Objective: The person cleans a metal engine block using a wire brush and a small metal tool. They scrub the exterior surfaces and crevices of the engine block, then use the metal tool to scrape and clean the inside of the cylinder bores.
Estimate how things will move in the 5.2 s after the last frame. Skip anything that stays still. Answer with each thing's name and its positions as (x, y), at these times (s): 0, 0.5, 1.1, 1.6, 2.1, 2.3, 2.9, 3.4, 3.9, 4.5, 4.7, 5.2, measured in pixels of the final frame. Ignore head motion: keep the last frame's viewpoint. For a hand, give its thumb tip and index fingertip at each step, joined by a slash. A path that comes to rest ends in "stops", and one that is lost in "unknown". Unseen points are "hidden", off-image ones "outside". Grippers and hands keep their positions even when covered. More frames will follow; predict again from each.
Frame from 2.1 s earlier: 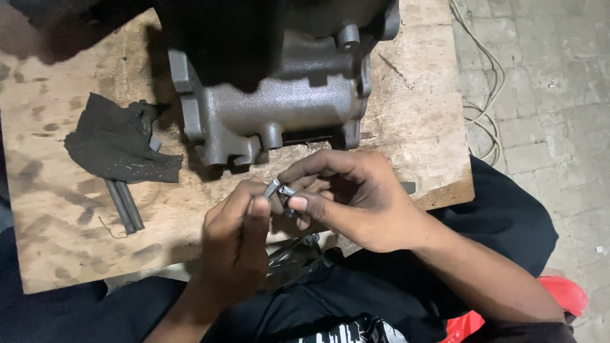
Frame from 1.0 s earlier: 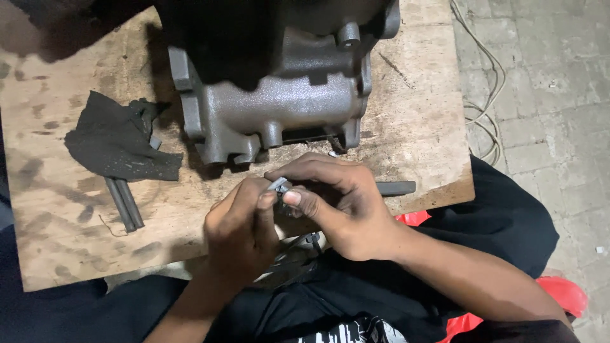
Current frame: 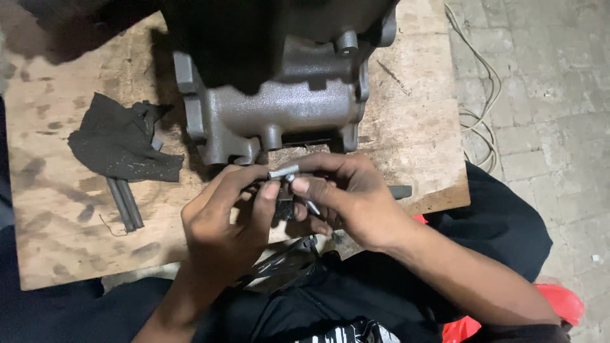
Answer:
short silver metal tube: (283, 172) (284, 178) (270, 188) (270, 189) (265, 187) (266, 189) (269, 190) (272, 193) (271, 194) (273, 194) (271, 194) (265, 190)
small wire brush with silver metal handle: (310, 204) (290, 190) (308, 173) (301, 191) (297, 189) (296, 193) (296, 191) (291, 192) (289, 192) (316, 181) (296, 195) (286, 196)
left hand: (272, 188)/(269, 175) (281, 196)/(281, 180) (262, 201)/(271, 185) (262, 196)/(268, 188) (267, 199)/(262, 178) (267, 199)/(261, 182) (276, 204)/(262, 184) (268, 212)/(264, 187) (264, 219)/(264, 190) (272, 204)/(269, 189) (270, 202)/(266, 187) (269, 202)/(271, 187)
right hand: (300, 187)/(283, 179) (286, 202)/(276, 210) (318, 192)/(304, 177) (315, 209)/(304, 187) (307, 205)/(295, 186) (305, 207)/(293, 189) (304, 209)/(292, 188) (295, 209)/(288, 194) (295, 208)/(288, 197) (323, 193)/(316, 183) (313, 211)/(304, 192) (316, 216)/(296, 192)

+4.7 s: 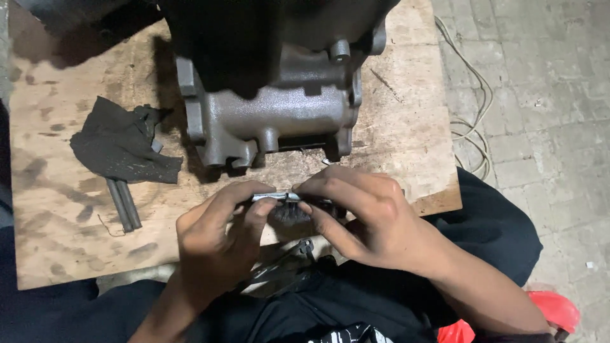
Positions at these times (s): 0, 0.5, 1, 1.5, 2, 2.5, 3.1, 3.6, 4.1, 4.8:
small wire brush with silver metal handle: (295, 197) (284, 198) (283, 199) (280, 196) (274, 196) (278, 193) (287, 192) (312, 194) (319, 199) (287, 199)
left hand: (269, 204)/(265, 190) (268, 204)/(270, 190) (269, 201)/(274, 194) (266, 201)/(270, 191) (262, 203)/(262, 187) (261, 196)/(260, 183) (264, 196)/(260, 185) (274, 214)/(271, 198) (274, 213)/(275, 199) (264, 201)/(253, 180)
right hand: (311, 214)/(302, 195) (314, 218)/(295, 195) (320, 214)/(295, 196) (297, 213)/(286, 192) (293, 204)/(282, 190) (303, 211)/(283, 183) (318, 209)/(300, 183) (305, 217)/(299, 199) (301, 212)/(299, 208) (299, 214)/(289, 198)

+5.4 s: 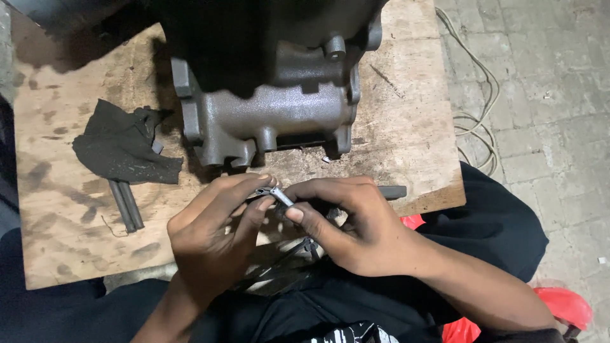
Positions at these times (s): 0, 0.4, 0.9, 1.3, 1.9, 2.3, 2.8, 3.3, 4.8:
short silver metal tube: (263, 191) (266, 195) (269, 201) (266, 195) (262, 192) (260, 193) (259, 187) (258, 180) (253, 190)
small wire brush with silver metal handle: (285, 199) (286, 203) (287, 205) (281, 197) (303, 219) (277, 195) (275, 190) (271, 181) (390, 103)
left hand: (271, 202)/(263, 182) (273, 205)/(268, 186) (271, 208)/(271, 189) (266, 201)/(272, 182) (272, 201)/(270, 190) (264, 194)/(267, 177) (263, 187)/(270, 179) (261, 188)/(262, 172) (231, 193)/(233, 164)
right hand: (296, 217)/(281, 208) (293, 221)/(284, 215) (299, 218)/(294, 228) (285, 211)/(285, 222) (287, 203)/(283, 214) (283, 204)/(280, 217) (281, 200)/(279, 212) (280, 191)/(277, 207) (368, 99)/(361, 100)

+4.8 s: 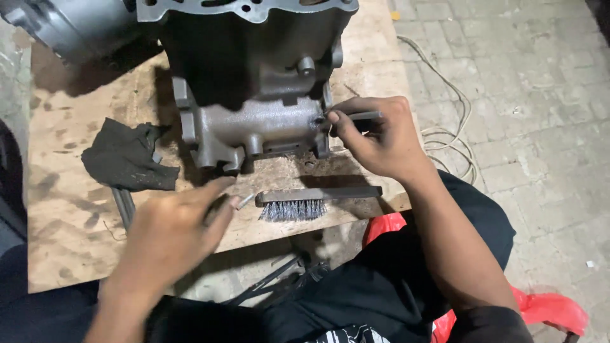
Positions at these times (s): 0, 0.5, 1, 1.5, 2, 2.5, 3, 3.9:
small wire brush with silver metal handle: (353, 117) (342, 112) (346, 114) (327, 128) (308, 136) (306, 142) (325, 130) (326, 137)
left hand: (225, 202)/(225, 177) (232, 129)/(232, 106) (238, 144)/(233, 141) (239, 133)/(228, 150) (239, 135)/(227, 149) (238, 141)/(230, 148) (243, 144)/(231, 151) (239, 143)/(226, 158)
right hand: (335, 115)/(330, 117) (323, 107)/(322, 104) (331, 109)/(330, 101) (316, 111)/(318, 101) (306, 126)/(302, 133) (297, 129)/(301, 122) (308, 122)/(303, 123) (316, 128)/(302, 123)

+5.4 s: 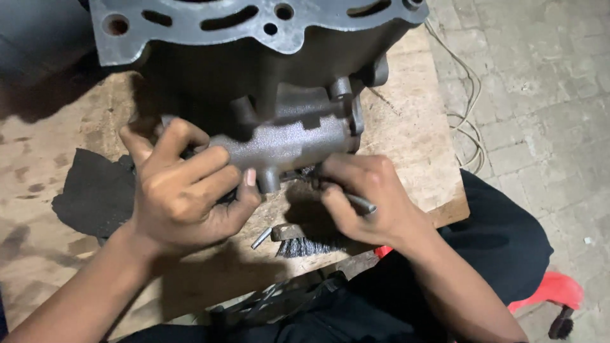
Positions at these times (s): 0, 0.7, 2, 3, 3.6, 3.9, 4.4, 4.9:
small wire brush with silver metal handle: (343, 193) (312, 213) (278, 239) (296, 256) (318, 220) (321, 218) (339, 229) (337, 218)
left hand: (251, 169)/(235, 181) (255, 172)/(240, 176) (231, 182)/(242, 145) (234, 178)/(243, 147) (238, 179)/(246, 147) (236, 181)/(244, 151) (232, 178)/(242, 150) (230, 171)/(241, 149)
right hand: (328, 188)/(329, 194) (300, 196)/(305, 214) (262, 238)/(260, 226) (276, 244)/(277, 234) (305, 218)/(310, 220) (309, 217)/(312, 212) (305, 217)/(314, 213) (308, 212)/(318, 214)

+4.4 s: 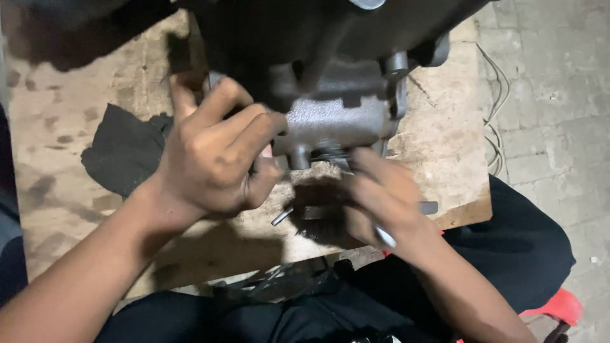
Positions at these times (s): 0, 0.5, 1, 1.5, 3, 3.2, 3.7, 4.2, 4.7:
small wire brush with silver metal handle: (367, 212) (366, 200) (403, 186) (418, 157) (329, 196) (397, 173) (352, 192) (324, 201) (327, 191)
left hand: (268, 147)/(282, 121) (267, 140)/(280, 120) (264, 137)/(278, 116) (265, 141)/(278, 122) (251, 129)/(251, 113) (259, 136)/(255, 109) (265, 127)/(264, 108) (266, 126)/(267, 109) (264, 124)/(261, 108)
right hand: (334, 196)/(343, 193) (337, 192)/(347, 195) (385, 171)/(374, 155) (406, 139)/(415, 131) (321, 174)/(330, 173) (370, 159)/(368, 168) (339, 171)/(347, 180) (318, 176)/(327, 176) (322, 170)/(330, 180)

